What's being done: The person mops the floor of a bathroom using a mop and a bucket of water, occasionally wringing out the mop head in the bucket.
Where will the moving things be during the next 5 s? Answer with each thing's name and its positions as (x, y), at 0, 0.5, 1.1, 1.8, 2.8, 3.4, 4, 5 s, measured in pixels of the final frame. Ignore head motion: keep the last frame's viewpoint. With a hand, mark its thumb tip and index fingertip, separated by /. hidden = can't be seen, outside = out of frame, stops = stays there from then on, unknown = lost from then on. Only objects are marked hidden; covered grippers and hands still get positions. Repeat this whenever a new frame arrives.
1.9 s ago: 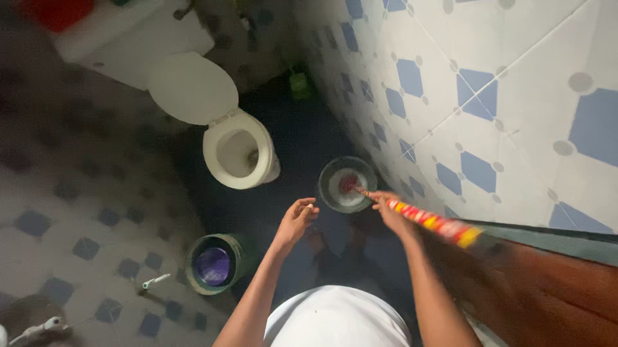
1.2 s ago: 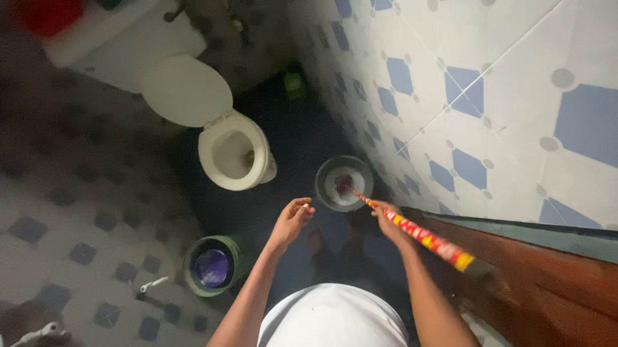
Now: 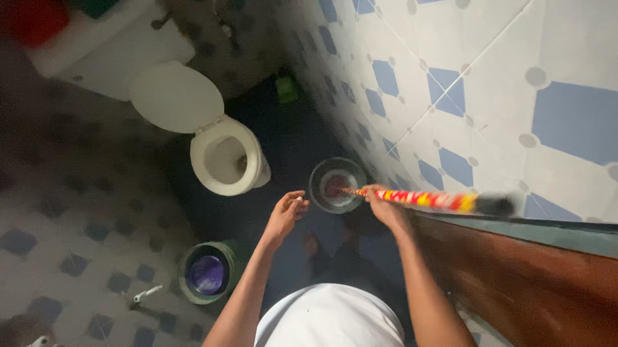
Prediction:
mop with red floral handle: (398, 197) (401, 194) (398, 187) (399, 187) (399, 211) (398, 210) (396, 209) (403, 184)

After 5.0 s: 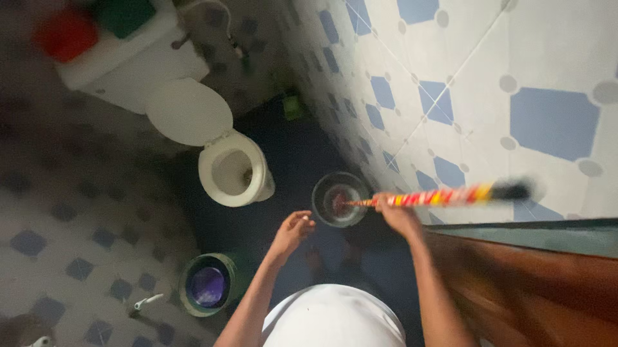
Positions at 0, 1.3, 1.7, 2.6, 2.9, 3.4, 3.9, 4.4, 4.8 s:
mop with red floral handle: (406, 200) (372, 218) (371, 217) (357, 213) (338, 207) (349, 221) (340, 203) (339, 214) (348, 209)
left hand: (305, 216)/(310, 213) (321, 201)/(324, 202) (323, 194)/(326, 196) (335, 199)/(331, 193) (324, 184)/(338, 191) (340, 197)/(345, 197) (329, 189)/(345, 186) (325, 193)/(347, 198) (334, 180)/(349, 191)
right hand: (381, 196)/(376, 200) (351, 203)/(352, 197) (345, 197)/(345, 195) (341, 191)/(339, 188) (334, 205)/(330, 201) (350, 194)/(354, 189) (349, 171)/(326, 165) (347, 166)/(333, 173) (332, 166)/(333, 175)

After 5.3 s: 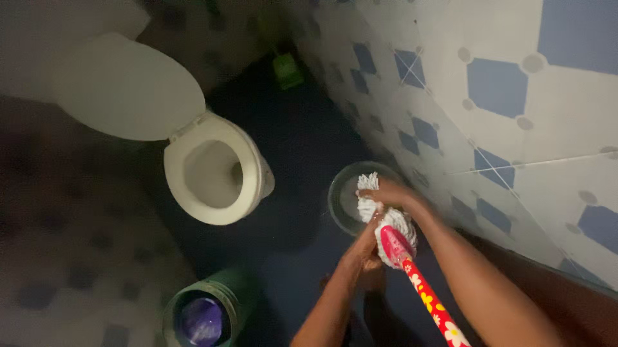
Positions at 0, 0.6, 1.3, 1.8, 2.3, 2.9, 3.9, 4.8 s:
mop with red floral handle: (408, 266) (413, 264) (417, 276) (400, 262) (410, 253) (416, 258) (412, 270) (412, 274)
left hand: (379, 208)/(402, 216) (376, 206)/(409, 207) (375, 214)/(412, 219) (369, 209)/(391, 212) (381, 187)/(397, 197) (397, 196)/(402, 193) (388, 199)/(381, 192) (392, 206)/(393, 202)
right hand: (355, 190)/(363, 185) (419, 202)/(402, 201) (417, 187)/(379, 183) (383, 173)/(369, 170) (369, 164)/(364, 163) (368, 178)/(368, 181) (364, 181)/(369, 178) (366, 181)/(372, 177)

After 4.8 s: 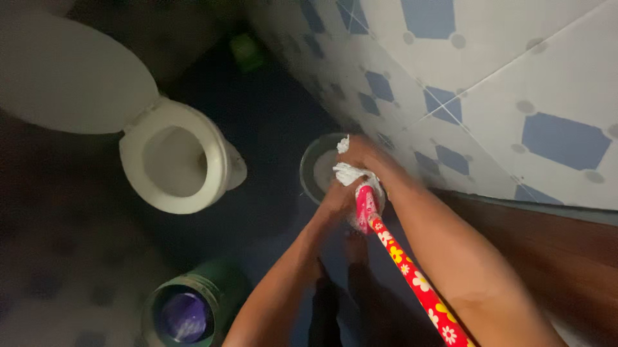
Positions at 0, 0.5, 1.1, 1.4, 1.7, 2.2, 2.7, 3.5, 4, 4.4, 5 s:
mop with red floral handle: (389, 243) (393, 246) (392, 243) (380, 243) (337, 259) (359, 249) outside outside outside outside outside
left hand: (362, 179)/(365, 176) (367, 182)/(358, 175) (344, 175)/(322, 181) (319, 179)/(306, 186) (266, 214)/(253, 222) (228, 327)/(225, 312) outside outside outside outside outside
right hand: (338, 158)/(344, 154) (341, 158)/(346, 155) (356, 149)/(354, 127) (402, 286)/(368, 244) outside/(353, 345) (320, 265)/(315, 259) outside unknown

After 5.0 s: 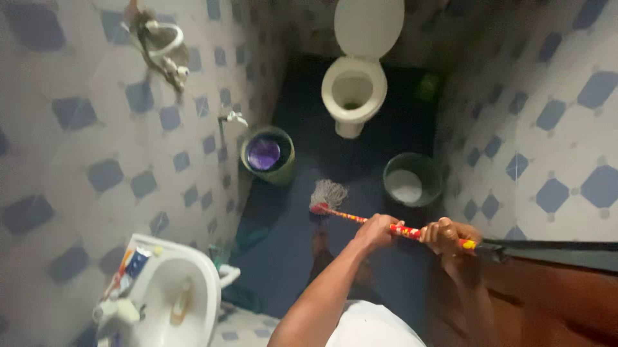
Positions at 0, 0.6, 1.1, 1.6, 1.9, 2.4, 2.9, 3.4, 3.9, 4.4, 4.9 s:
mop with red floral handle: (401, 230) (404, 253) (423, 274) (367, 256) (326, 243) (321, 238) (352, 232) (398, 255) (348, 244) (357, 245) (438, 303)
left hand: (404, 224)/(398, 230) (404, 238)/(398, 248) (436, 262)/(428, 269) (376, 246)/(372, 251) (334, 233)/(331, 238) (327, 228)/(327, 237) (362, 210)/(360, 222) (401, 258)/(405, 253) (351, 243)/(351, 242) (367, 231)/(360, 241) (447, 290)/(438, 294)
right hand: (446, 225)/(447, 246) (486, 268)/(479, 285) (472, 303)/(461, 316) (407, 278)/(406, 290) (347, 248)/(342, 265) (367, 243)/(359, 250) (373, 261)/(377, 275) (433, 274)/(424, 287) (395, 257)/(387, 273) (403, 259)/(404, 281) (478, 323)/(466, 345)

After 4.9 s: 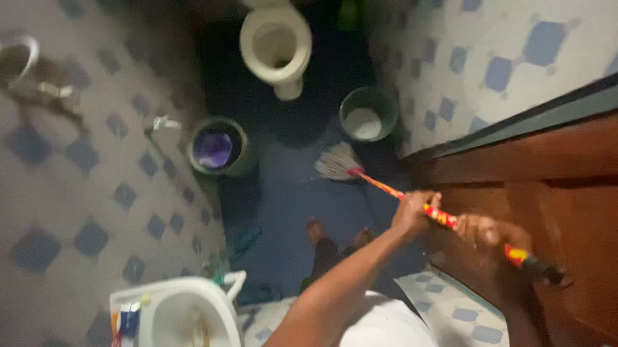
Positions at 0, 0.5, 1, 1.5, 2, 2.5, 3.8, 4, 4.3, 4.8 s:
mop with red floral handle: (433, 212) (481, 233) (371, 212) (306, 210) (386, 190) (422, 205) (421, 198) (439, 203) (420, 204) (311, 203)
left hand: (438, 197)/(432, 205) (475, 242)/(469, 232) (369, 216)/(373, 210) (307, 195)/(307, 203) (388, 171)/(387, 185) (417, 207)/(421, 202) (438, 190)/(421, 193) (437, 206)/(443, 196) (418, 207)/(426, 197) (322, 202)/(321, 192)
right hand: (473, 210)/(471, 235) (575, 251)/(562, 271) (416, 213)/(413, 229) (326, 200)/(339, 213) (421, 193)/(425, 220) (499, 195)/(486, 218) (501, 205)/(489, 238) (535, 199)/(511, 224) (504, 192)/(486, 211) (348, 198)/(332, 208)

